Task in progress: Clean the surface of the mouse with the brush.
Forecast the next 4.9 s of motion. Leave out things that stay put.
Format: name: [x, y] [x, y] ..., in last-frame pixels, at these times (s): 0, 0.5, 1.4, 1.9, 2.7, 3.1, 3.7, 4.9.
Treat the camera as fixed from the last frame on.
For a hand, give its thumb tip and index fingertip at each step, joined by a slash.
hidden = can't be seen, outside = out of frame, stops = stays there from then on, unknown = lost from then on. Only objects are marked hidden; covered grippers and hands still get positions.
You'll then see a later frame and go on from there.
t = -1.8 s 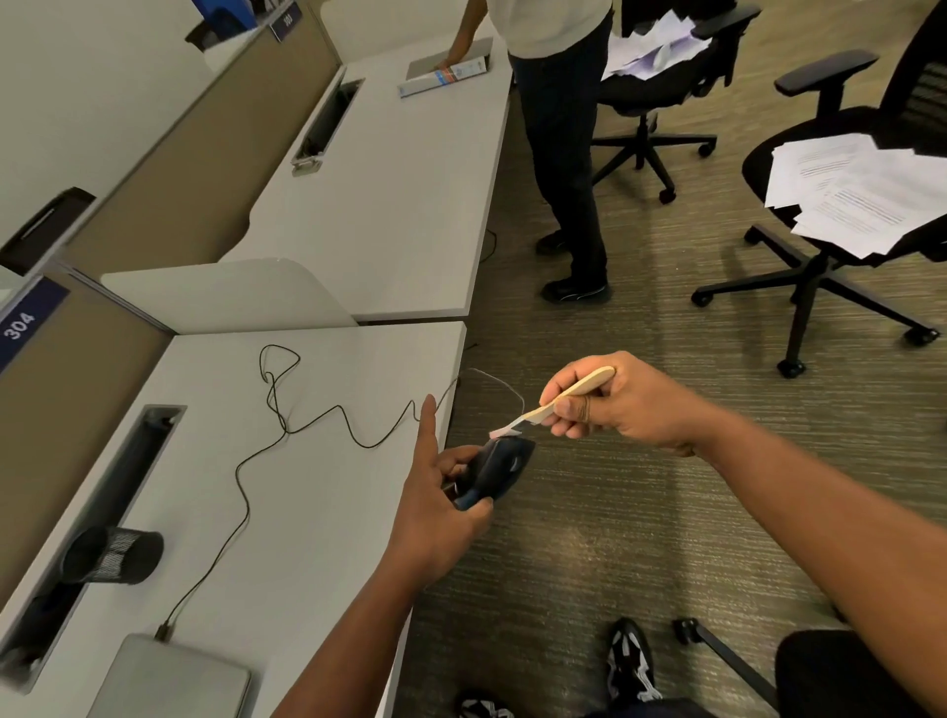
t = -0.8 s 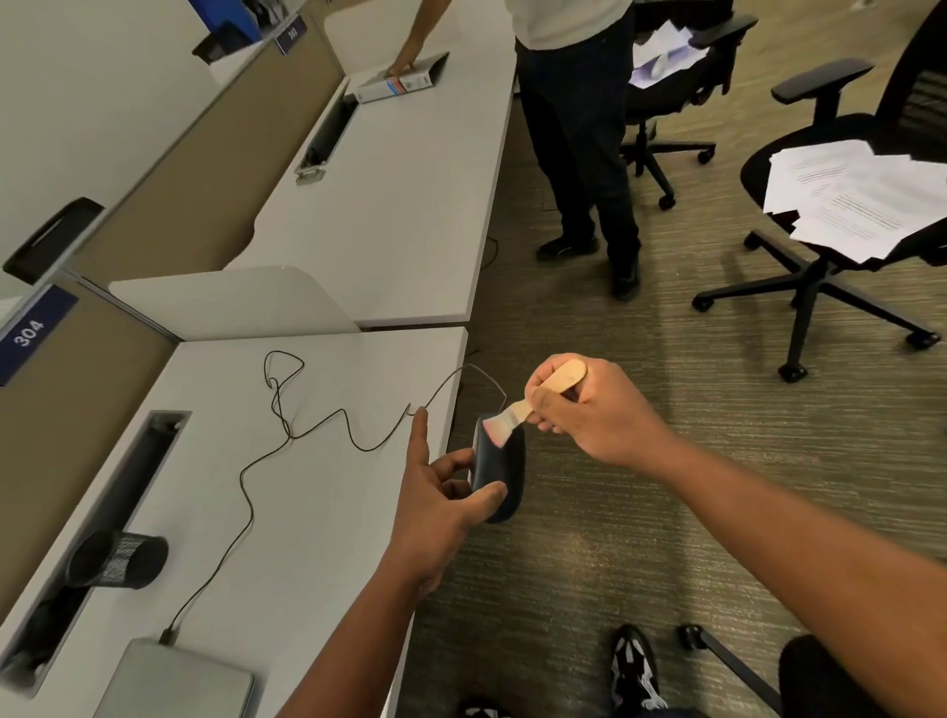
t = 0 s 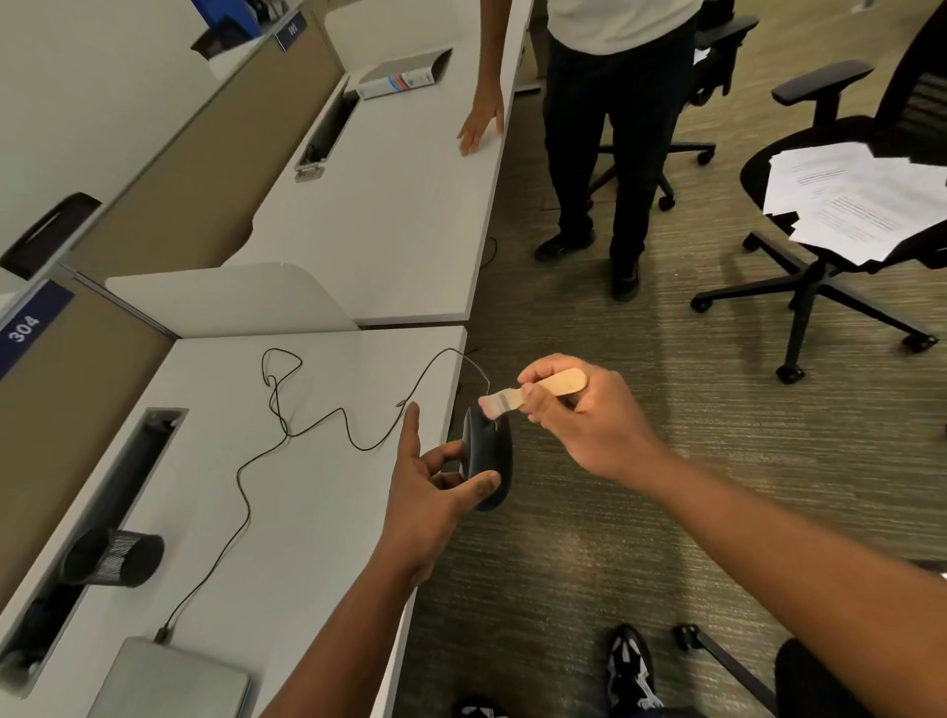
black wired mouse: [488, 456] [483, 448] [466, 464] [469, 468] [455, 456] [452, 450] [454, 445] [447, 453]
small wooden-handled brush: [531, 394] [523, 403] [509, 439] [529, 402] [504, 449] [501, 469] [521, 423] [503, 453]
left hand: [493, 479]/[419, 400] [494, 469]/[412, 399] [475, 485]/[399, 434] [466, 495]/[420, 446] [451, 475]/[422, 445] [446, 464]/[413, 444] [446, 458]/[415, 445] [431, 469]/[422, 453]
right hand: [524, 389]/[519, 395] [514, 395]/[511, 409] [504, 423]/[498, 437] [520, 391]/[512, 398] [495, 442]/[488, 452] [493, 463]/[486, 471] [511, 418]/[504, 428] [498, 448]/[487, 452]

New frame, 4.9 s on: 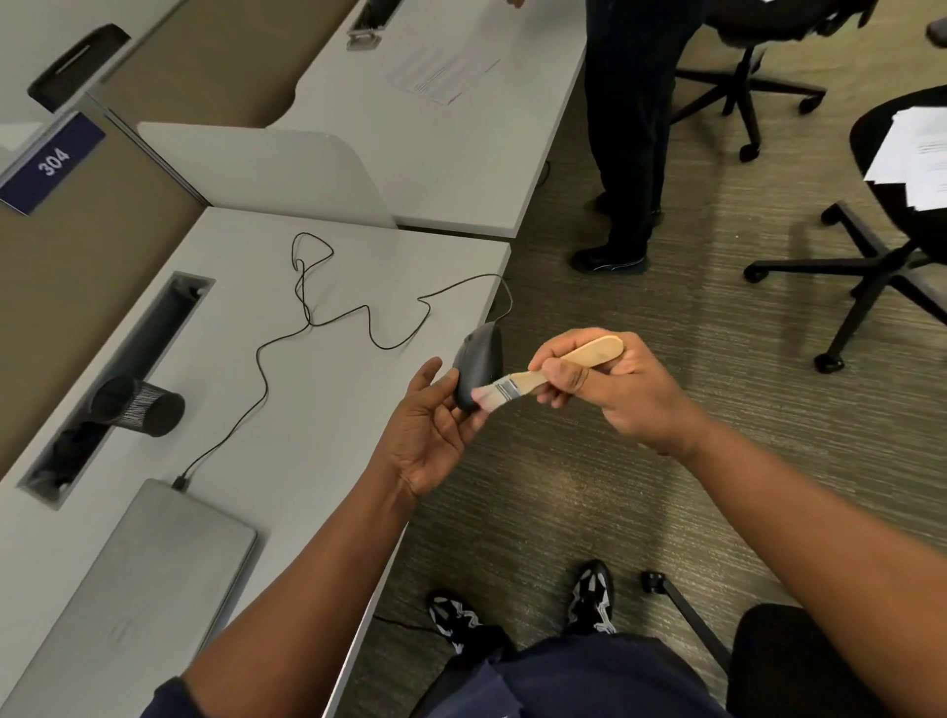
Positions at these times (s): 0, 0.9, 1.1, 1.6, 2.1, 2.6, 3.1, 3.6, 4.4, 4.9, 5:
black wired mouse: [478, 366] [506, 381] [506, 386] [493, 388] [495, 393] [496, 395] [497, 383] [494, 375] [488, 358] [499, 375] [500, 378]
small wooden-handled brush: [547, 373] [573, 322] [537, 352] [526, 351] [539, 338] [550, 338] [584, 318] [561, 370] [568, 366] [562, 330] [575, 313]
left hand: [461, 378]/[451, 362] [502, 399]/[453, 346] [512, 404]/[448, 329] [517, 414]/[444, 300] [515, 422]/[434, 308] [517, 426]/[433, 310] [503, 412]/[421, 320] [488, 390]/[432, 345] [482, 380]/[447, 346] [484, 392]/[456, 348] [483, 395]/[456, 351]
right hand: [543, 366]/[529, 369] [563, 314]/[554, 321] [529, 342]/[521, 350] [521, 334]/[516, 350] [528, 330]/[522, 342] [543, 322]/[538, 335] [572, 315]/[563, 317] [555, 355]/[548, 364] [562, 354]/[553, 365] [561, 313]/[552, 323] [572, 301]/[562, 312]

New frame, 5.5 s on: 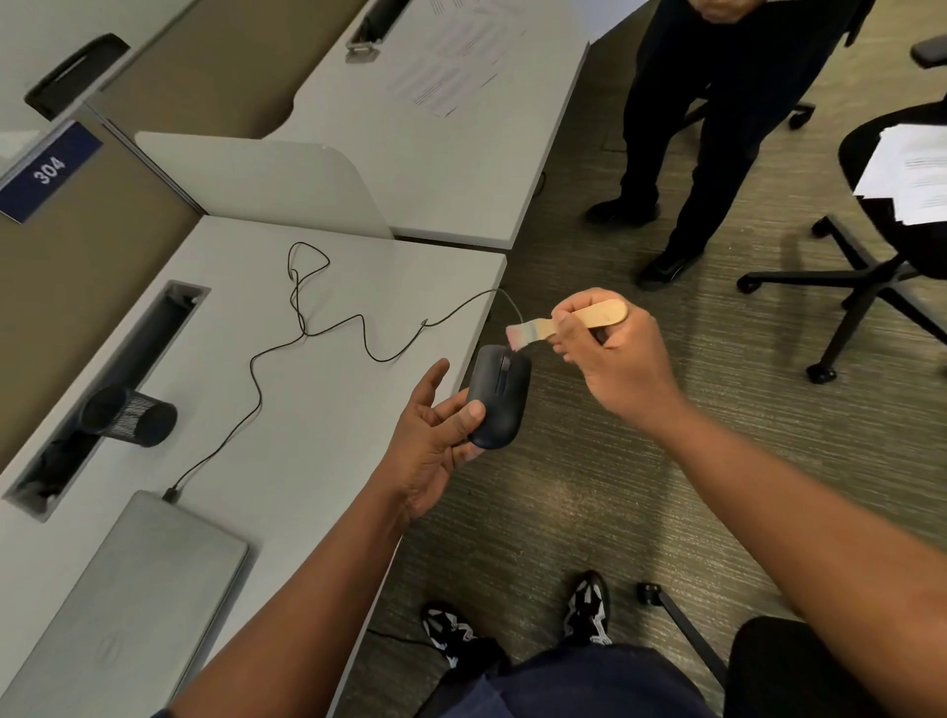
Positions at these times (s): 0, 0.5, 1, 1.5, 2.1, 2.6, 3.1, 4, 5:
black wired mouse: [499, 397] [496, 399] [491, 400] [499, 401] [501, 404] [503, 408] [507, 413] [504, 414] [445, 377]
small wooden-handled brush: [567, 323] [561, 325] [553, 351] [550, 346] [552, 342] [549, 347] [544, 357] [547, 361] [523, 386]
left hand: [480, 411]/[451, 366] [478, 413]/[447, 366] [479, 416]/[445, 367] [487, 418]/[453, 366] [483, 419]/[458, 371] [488, 423]/[460, 372] [494, 424]/[463, 373] [486, 425]/[461, 376] [450, 394]/[412, 364]
right hand: [554, 317]/[548, 324] [554, 314]/[550, 326] [541, 336]/[536, 347] [534, 321]/[540, 344] [537, 320]/[543, 343] [531, 334]/[542, 354] [533, 339]/[549, 359] [536, 349]/[541, 363] [511, 359]/[510, 386]

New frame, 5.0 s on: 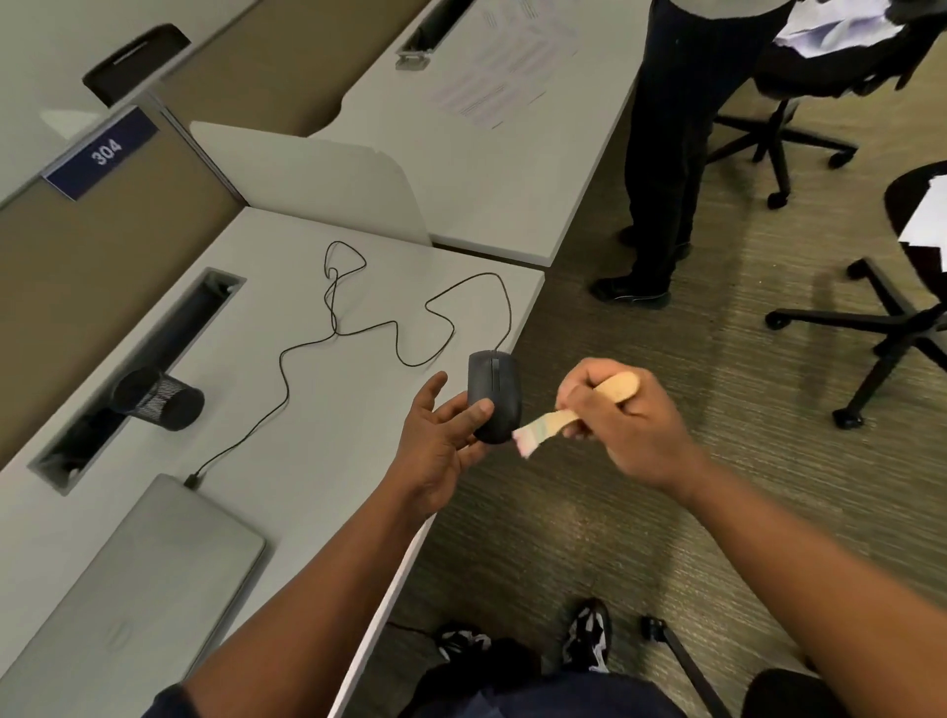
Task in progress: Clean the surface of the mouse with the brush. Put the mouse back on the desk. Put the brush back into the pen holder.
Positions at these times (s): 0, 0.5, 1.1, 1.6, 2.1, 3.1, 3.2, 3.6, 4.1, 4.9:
black wired mouse: [494, 395] [444, 407] [403, 420] [383, 402] [360, 357] [355, 364] [361, 367] stops
small wooden-handled brush: [574, 413] [481, 397] [429, 421] [411, 404] [384, 359] [378, 352] [378, 333] [337, 297] [159, 336] [149, 393]
left hand: [489, 411]/[449, 376] [459, 424]/[416, 384] [400, 432]/[383, 407] [367, 412]/[366, 396] [339, 364]/[345, 357] [342, 376]/[333, 369] [340, 376]/[329, 370] [296, 402]/[286, 393] [206, 498]/[156, 485] [190, 536]/[164, 500]
right hand: [564, 384]/[559, 411] [440, 408]/[458, 398] [402, 454]/[411, 405] [393, 429]/[396, 388] [374, 381]/[376, 348] [348, 359]/[366, 338] [354, 328]/[364, 326] [312, 263]/[320, 287] [155, 334]/[154, 334] [147, 390]/[146, 398]

